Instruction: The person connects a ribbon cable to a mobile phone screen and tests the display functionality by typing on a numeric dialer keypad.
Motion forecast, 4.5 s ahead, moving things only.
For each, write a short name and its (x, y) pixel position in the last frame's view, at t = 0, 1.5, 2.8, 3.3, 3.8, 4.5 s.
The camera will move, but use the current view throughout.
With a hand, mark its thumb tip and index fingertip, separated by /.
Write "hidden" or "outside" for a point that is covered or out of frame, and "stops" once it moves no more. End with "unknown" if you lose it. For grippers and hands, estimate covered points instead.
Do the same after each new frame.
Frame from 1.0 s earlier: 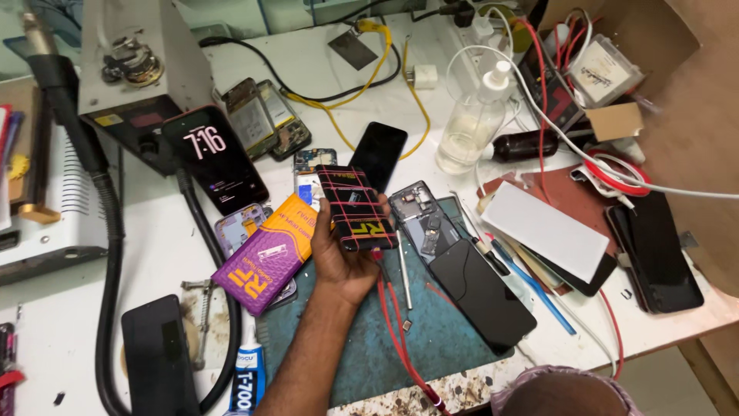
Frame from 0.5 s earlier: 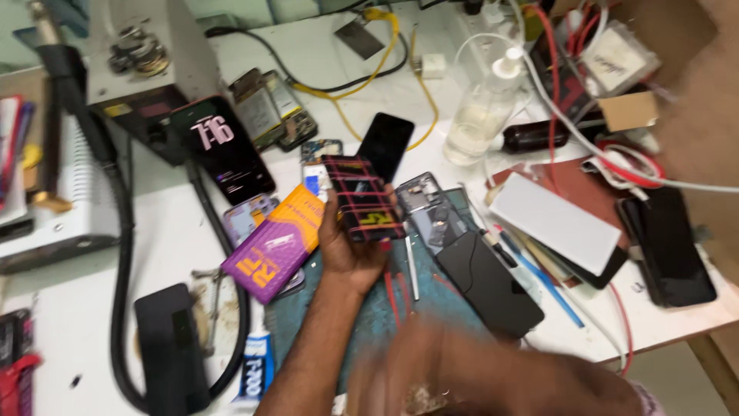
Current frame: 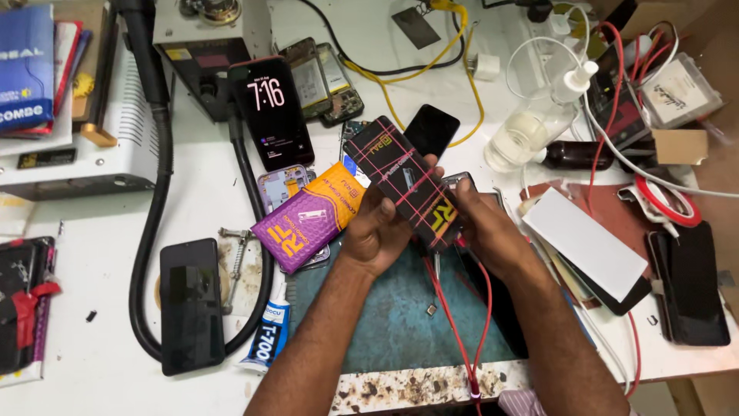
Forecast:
phone wrapped in red rubber bands: (406, 183) (397, 193) (407, 187) (404, 190) (434, 189) (437, 221)
red multi-head charging cable: (471, 352) (430, 337) (423, 338) (419, 335) (432, 352) (449, 414)
left hand: (388, 203)/(413, 160) (393, 189)/(395, 154) (381, 179)/(399, 164) (384, 179)/(399, 165) (411, 184)/(402, 173) (454, 315)/(485, 311)
right hand: (464, 180)/(427, 208) (424, 208)/(407, 187) (429, 202)/(428, 172) (432, 193)/(418, 179) (473, 163)/(411, 176) (471, 200)/(411, 221)

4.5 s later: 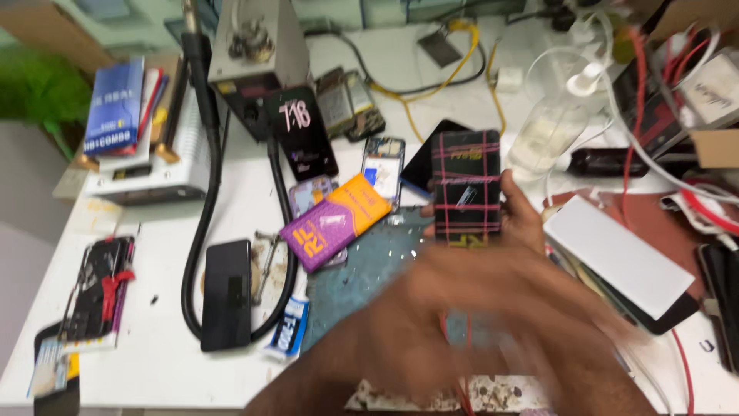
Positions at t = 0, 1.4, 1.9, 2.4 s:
phone wrapped in red rubber bands: (466, 188) (486, 168) (504, 141) (505, 131)
purple and orange display packet: (335, 222) (354, 174) (430, 137) (406, 133)
red multi-head charging cable: (462, 391) (481, 368) (470, 343) (462, 332)
left hand: (479, 298)/(516, 294) (359, 212)/(340, 124) (444, 149)/(380, 98) (405, 139)/(393, 113)
right hand: (508, 167)/(437, 187) (539, 141)/(466, 146) (552, 134)/(499, 131) (549, 126)/(506, 118)

